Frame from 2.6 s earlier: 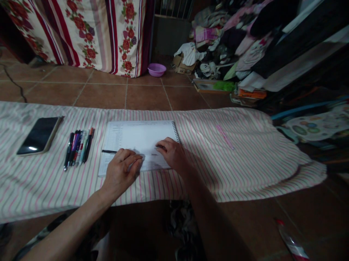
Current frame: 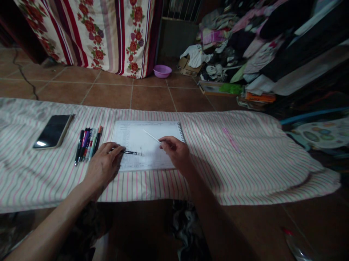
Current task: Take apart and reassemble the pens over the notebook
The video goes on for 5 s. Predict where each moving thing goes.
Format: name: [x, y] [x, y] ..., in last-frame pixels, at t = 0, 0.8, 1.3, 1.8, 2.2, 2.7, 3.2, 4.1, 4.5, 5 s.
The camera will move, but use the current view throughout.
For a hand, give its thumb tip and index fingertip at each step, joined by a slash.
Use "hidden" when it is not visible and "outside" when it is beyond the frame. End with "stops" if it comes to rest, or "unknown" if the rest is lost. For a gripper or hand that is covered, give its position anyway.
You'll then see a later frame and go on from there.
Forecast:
black and silver pen barrel: [127, 152] [129, 152] [129, 150] [130, 149] [130, 149] [131, 149] [133, 151] stops
thin white pen refill: [155, 138] [162, 142] [163, 142] [160, 144] [156, 145] [152, 146] [148, 149] hidden hidden hidden
left hand: [121, 154]/[125, 149] [128, 155]/[132, 150] [127, 152]/[129, 149] [129, 150]/[131, 148] [131, 151]/[133, 149] [132, 151]/[135, 150] [135, 153]/[138, 150] [137, 152]/[140, 151] [136, 152]/[139, 151] [135, 152]/[137, 151]
right hand: [162, 143]/[159, 142] [170, 139]/[167, 138] [174, 138]/[169, 137] [172, 139]/[167, 138] [170, 140]/[165, 138] [164, 143]/[159, 141] [158, 145]/[153, 143] [153, 148]/[145, 143] [158, 146]/[156, 139] [170, 146]/[167, 143]

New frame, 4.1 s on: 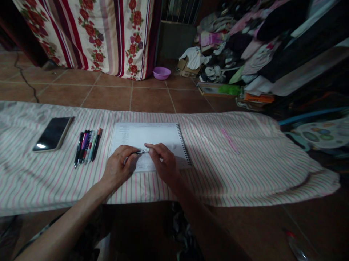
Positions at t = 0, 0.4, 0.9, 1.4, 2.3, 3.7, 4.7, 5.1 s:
small metal pen tip: hidden hidden hidden hidden [157, 148] [153, 151] stops
right hand: [151, 150]/[144, 145] [157, 148]/[154, 140] [169, 147]/[166, 145] [164, 151]/[161, 150] [161, 150]/[157, 149] [157, 152]/[153, 153] [154, 153]/[152, 154] [154, 155]/[152, 154]

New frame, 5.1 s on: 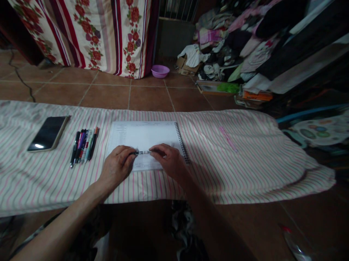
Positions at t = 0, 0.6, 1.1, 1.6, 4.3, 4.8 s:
small metal pen tip: [149, 152] [149, 151] [149, 151] [155, 145] hidden [145, 150]
left hand: [134, 155]/[136, 152] [135, 155]/[137, 152] [135, 155]/[137, 152] [134, 153]/[135, 152] [166, 170]/[174, 170] [139, 157]/[141, 150]
right hand: [152, 153]/[149, 152] [151, 154]/[149, 153] [150, 154]/[148, 152] [156, 148]/[154, 144] unknown

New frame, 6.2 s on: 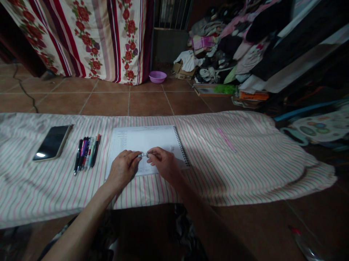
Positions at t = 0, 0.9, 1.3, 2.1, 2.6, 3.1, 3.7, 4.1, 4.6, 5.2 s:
black and silver pen barrel: [133, 156] [134, 155] [136, 154] [137, 153] [137, 153] [139, 153] stops
small metal pen tip: [147, 154] [148, 153] [169, 141] [171, 148] [170, 147] [183, 139] [165, 145] [160, 146] [159, 147] [157, 149]
right hand: [148, 155]/[147, 155] [150, 155]/[148, 154] [170, 143]/[168, 141] [174, 149]/[168, 146] [173, 149]/[168, 146] [183, 138]/[184, 139] [167, 143]/[166, 142] [161, 146]/[161, 145] [158, 148]/[158, 145] [157, 149]/[157, 147]

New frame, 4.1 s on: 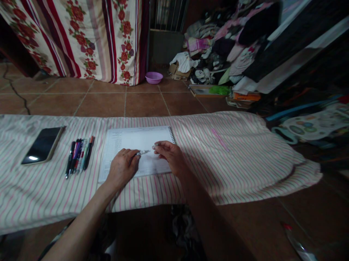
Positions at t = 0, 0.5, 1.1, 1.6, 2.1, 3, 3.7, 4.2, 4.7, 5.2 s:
small metal pen tip: [154, 147] [153, 148] [152, 150] [150, 150] [150, 151] [148, 151] [148, 153] stops
right hand: [155, 147]/[155, 146] [153, 149]/[153, 146] [151, 150]/[151, 148] [150, 151]/[150, 149] [150, 153]/[149, 149] [149, 153]/[148, 150] [149, 153]/[148, 151] [149, 155]/[147, 152] [148, 154]/[147, 153] [148, 154]/[148, 156]

